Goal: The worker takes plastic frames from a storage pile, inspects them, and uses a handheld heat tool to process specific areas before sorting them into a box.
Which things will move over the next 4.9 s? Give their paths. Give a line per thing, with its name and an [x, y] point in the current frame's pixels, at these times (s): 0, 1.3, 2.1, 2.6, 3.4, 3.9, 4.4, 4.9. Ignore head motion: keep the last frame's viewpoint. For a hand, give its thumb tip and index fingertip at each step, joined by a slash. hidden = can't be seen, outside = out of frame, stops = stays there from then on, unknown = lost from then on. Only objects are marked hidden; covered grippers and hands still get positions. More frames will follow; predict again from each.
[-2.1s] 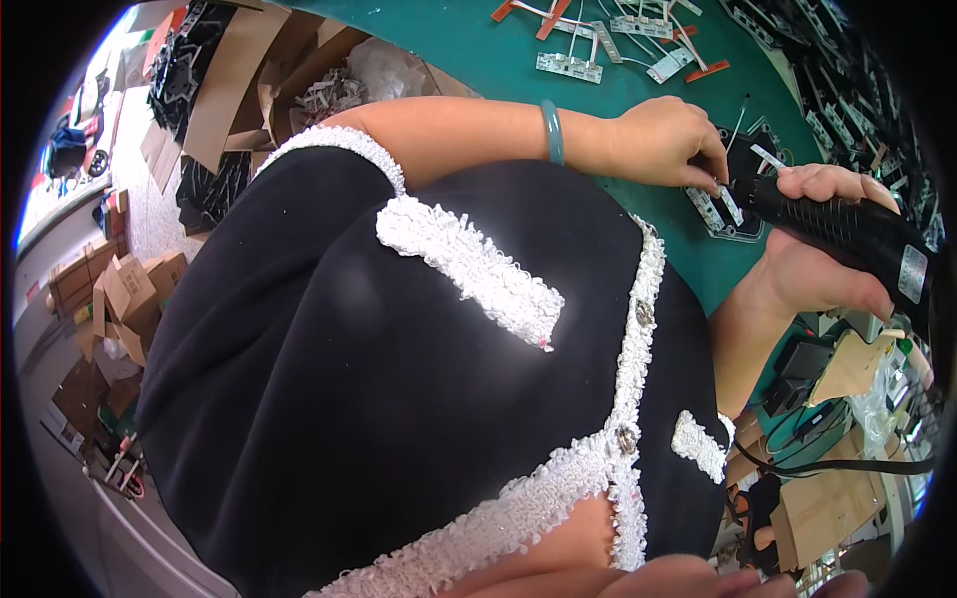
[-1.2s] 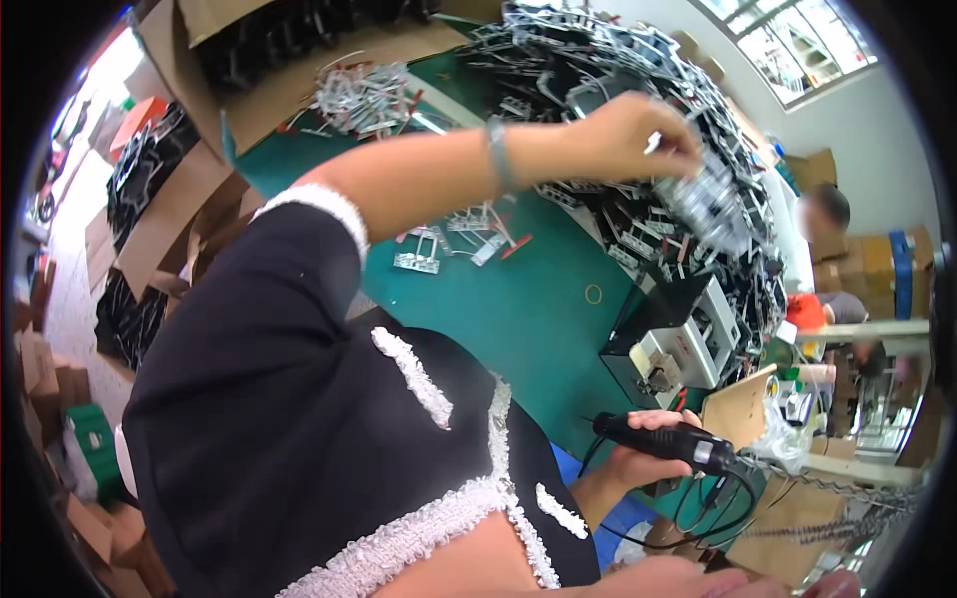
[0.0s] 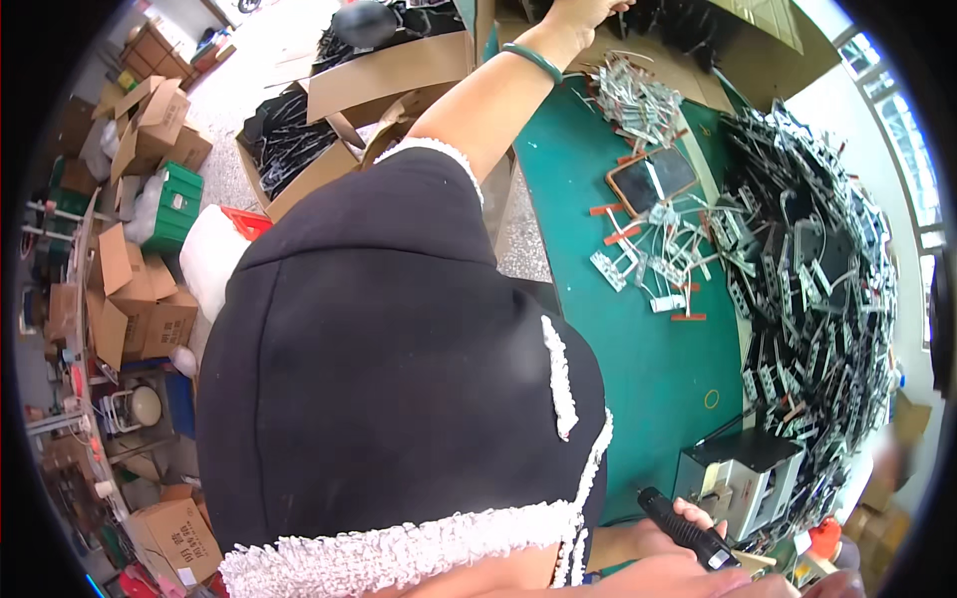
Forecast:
black electric screwdriver: [685, 531] [690, 499] [655, 576] stops
black plastic housing: hidden hidden [670, 374] [650, 391] stops
wired circuit board set: hidden hidden hidden [717, 231] [722, 348] [741, 385] [781, 401] [816, 407]
tangled bunch of wired circuit boards: [673, 266] [673, 266] [673, 266] [673, 266] [673, 266] [673, 266] [673, 266] [672, 222]
left hand: outside [727, 43]/[727, 40] [630, 400]/[663, 384] [721, 235]/[725, 234] [703, 365]/[715, 357] [763, 394]/[775, 378] [669, 353]/[676, 370] [646, 284]/[669, 270]
right hand: [692, 573]/[727, 522] [713, 555]/[721, 533] [645, 509]/[629, 518] [669, 324]/[676, 306] [715, 373]/[734, 368] [722, 397]/[746, 397] [806, 447]/[807, 428] [837, 498]/[841, 438]

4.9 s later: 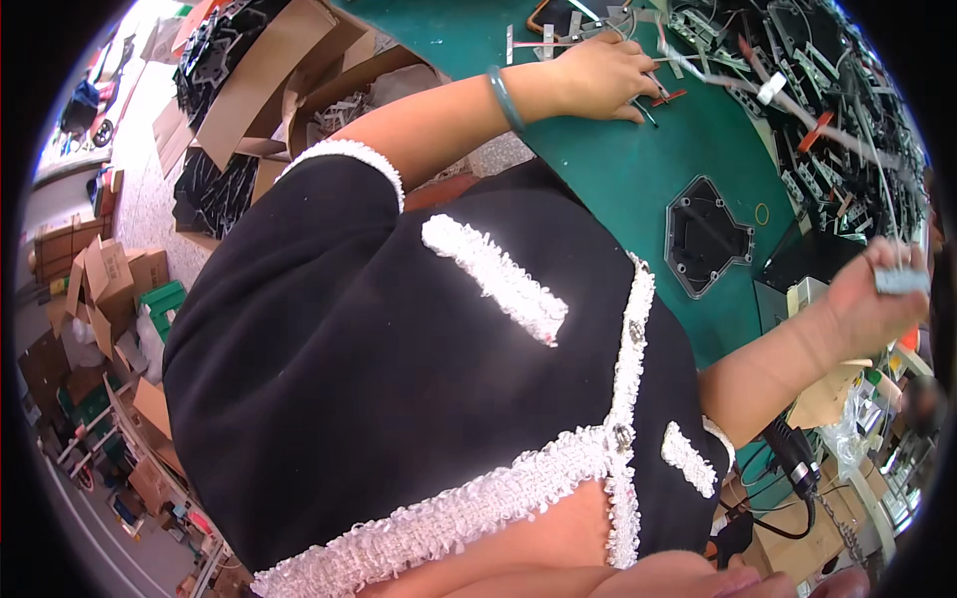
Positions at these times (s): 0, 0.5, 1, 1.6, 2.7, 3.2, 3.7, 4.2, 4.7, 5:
black electric screwdriver: [790, 453] [790, 453] [790, 453] [790, 453] [790, 453] [790, 453] [801, 414] [852, 381] [843, 375] [812, 332]
black plastic housing: [704, 236] [704, 236] [704, 244] [714, 212] [712, 210] [719, 222] [734, 227] [738, 230] [734, 228] [732, 225]
wired circuit board set: [875, 209] [851, 210] [765, 207] [720, 223] [715, 216] [725, 228] stops
tangled bunch of wired circuit boards: [628, 45] [621, 35] [645, 85] [645, 85] [645, 85] [645, 85] [645, 85] [645, 85] [645, 85] hidden
left hand: [637, 119]/[652, 94] [637, 104]/[656, 78] [670, 231]/[704, 226] [665, 236]/[692, 213] [662, 217]/[684, 205] [665, 245]/[685, 247] [680, 253]/[694, 254] stops
right hand: [922, 320]/[909, 244] [901, 278]/[901, 247] [745, 226]/[766, 214] [683, 248]/[696, 235] [676, 253]/[686, 233] [687, 266]/[737, 243] [792, 428]/[813, 414] [869, 435]/[881, 383] [860, 454]/[874, 372] [813, 433]/[837, 320]

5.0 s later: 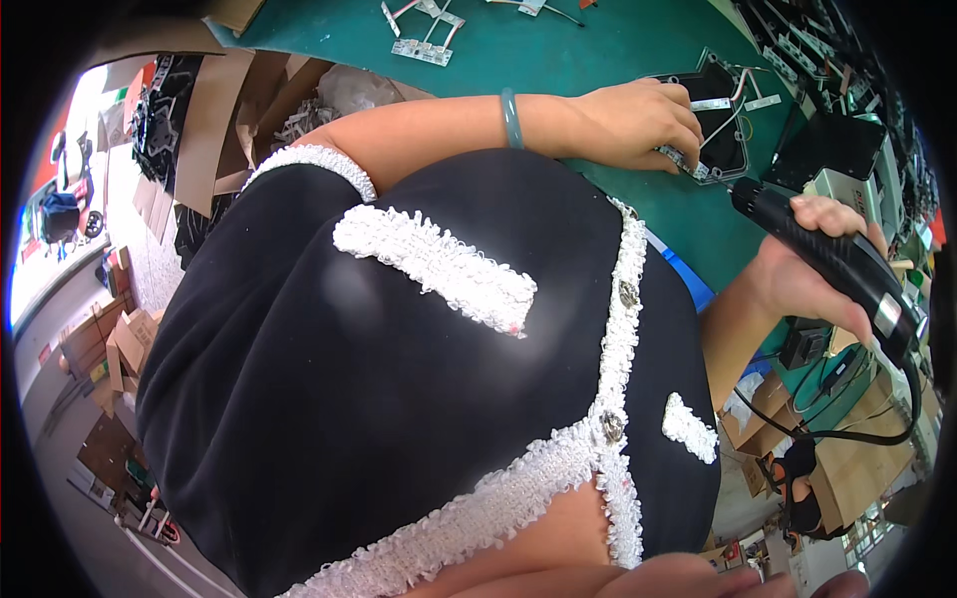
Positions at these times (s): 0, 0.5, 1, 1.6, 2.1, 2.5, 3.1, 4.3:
black electric screwdriver: [830, 262] [817, 249] [816, 255] [816, 255] [818, 241] [823, 250] [811, 235] [867, 306]
right hand: [856, 373]/[869, 224] [843, 360]/[859, 211] [842, 373]/[864, 215] [846, 384]/[867, 233] [859, 361]/[866, 201] [858, 362]/[868, 212] [842, 350]/[847, 190] [885, 405]/[901, 281]

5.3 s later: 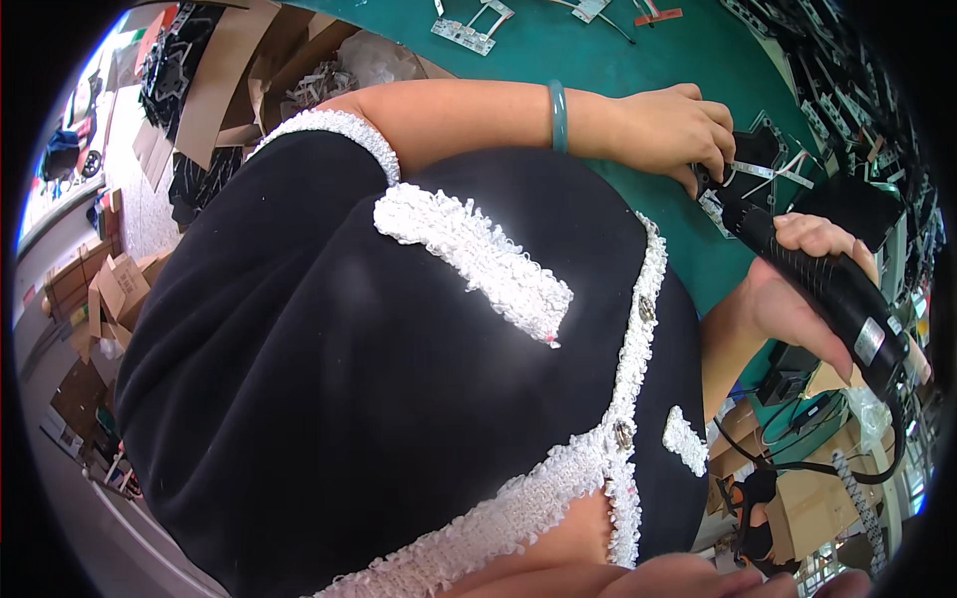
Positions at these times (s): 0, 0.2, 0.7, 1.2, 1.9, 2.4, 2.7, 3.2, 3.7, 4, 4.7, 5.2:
black electric screwdriver: [819, 281] [815, 291] [815, 283] [820, 360] [848, 418] [860, 363] [845, 350] [847, 312] [842, 295] [850, 295] [853, 373] [843, 284]
black plastic housing: [748, 167] [750, 166] [752, 167] [741, 190] [745, 170] [751, 173] [748, 171] [748, 171] [744, 169] [750, 176] stops
wired circuit board set: [755, 179] [758, 179] [761, 178] [750, 191] [761, 209] [761, 208] [759, 205] [759, 205] [755, 205] [760, 212] [752, 206] [741, 203]
left hand: [689, 191]/[715, 179] [689, 195]/[715, 182] [692, 195]/[717, 182] [742, 179]/[757, 155] [720, 217]/[743, 212] [735, 215]/[745, 205] [734, 218]/[741, 207] [733, 220]/[737, 207] [732, 220]/[737, 209] [735, 225]/[740, 217] [719, 210]/[731, 188] [723, 211]/[724, 190]
right hand: [832, 408]/[860, 244] [826, 419]/[857, 248] [819, 406]/[850, 233] [818, 465]/[866, 353] [816, 505]/[877, 430] [861, 461]/[899, 350] [840, 455]/[888, 344] [854, 421]/[891, 295] [853, 415]/[883, 266] [855, 407]/[880, 255] [849, 474]/[894, 365] [859, 408]/[893, 256]

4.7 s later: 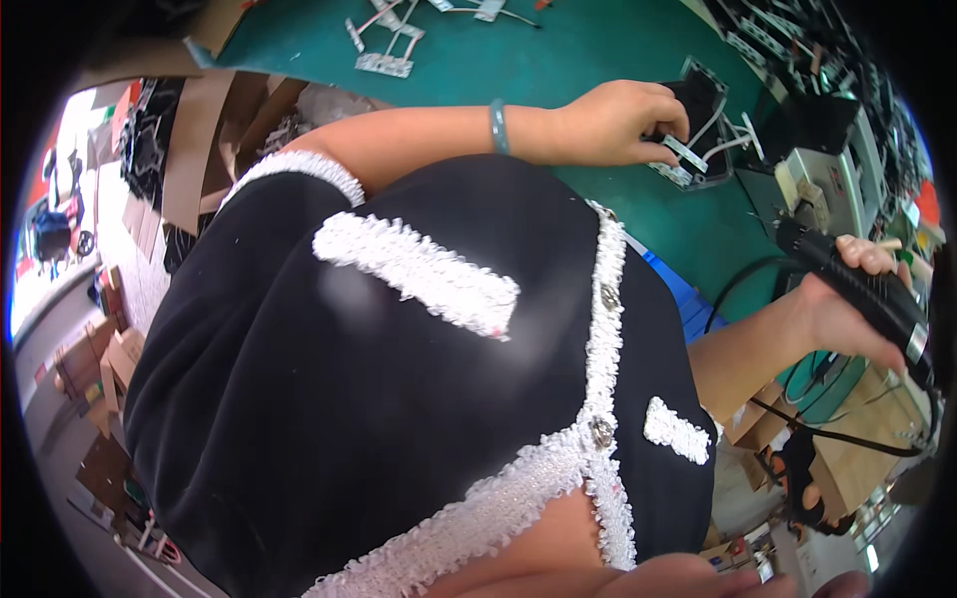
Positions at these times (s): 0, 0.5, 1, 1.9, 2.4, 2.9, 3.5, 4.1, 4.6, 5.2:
black electric screwdriver: [860, 292] [753, 162] [698, 17] [848, 371] [805, 318] [786, 236] [810, 238] [737, 427] stops
wired circuit board set: [703, 149] [691, 150] [678, 142] hidden hidden hidden hidden hidden hidden hidden
right hand: [883, 400]/[900, 265] [874, 321]/[855, 138] [854, 286]/[803, 81] [837, 386]/[845, 292] [844, 337]/[827, 260] [870, 296]/[848, 232] [866, 296]/[846, 241] [791, 275]/[792, 275] [684, 208]/[683, 175] [668, 170]/[665, 148]

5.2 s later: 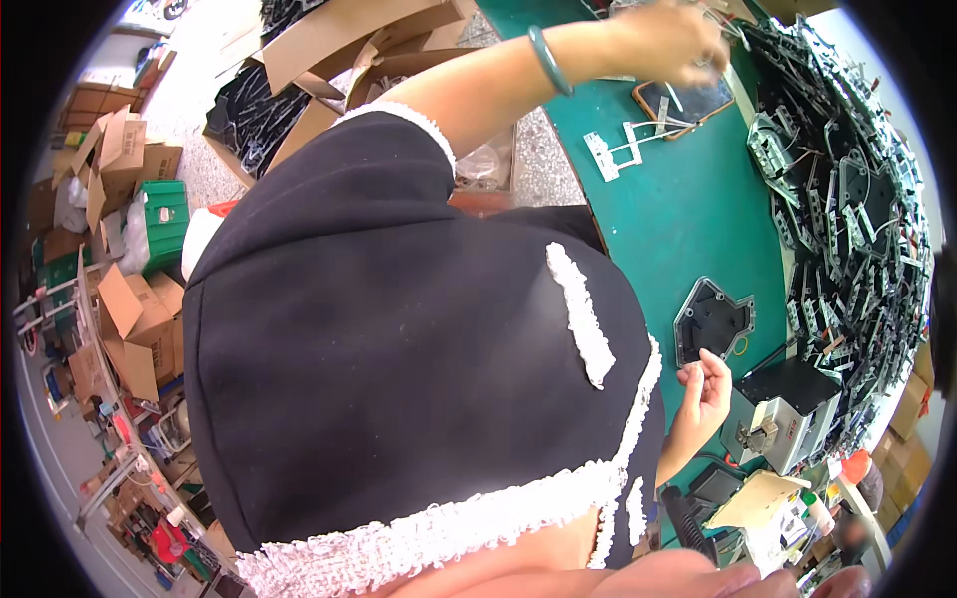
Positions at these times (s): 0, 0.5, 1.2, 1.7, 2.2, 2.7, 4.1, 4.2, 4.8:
wired circuit board set: [624, 147] [624, 147] [752, 344] [736, 325] [741, 329] [728, 330] [698, 321] stops
left hand: [709, 81]/[712, 64] [603, 149]/[616, 133] [707, 345]/[682, 333] [767, 325]/[776, 328] [773, 332]/[770, 333] [753, 325]/[799, 334] [668, 317]/[696, 320] [668, 319]/[696, 322] [674, 338]/[680, 345]
right hand: [695, 367]/[703, 353] [676, 326]/[680, 316] [772, 357]/[775, 358] [749, 364]/[733, 326] [728, 352]/[742, 353] [702, 354]/[720, 354] [674, 341]/[687, 332] [674, 342]/[687, 335] [688, 407]/[714, 414]

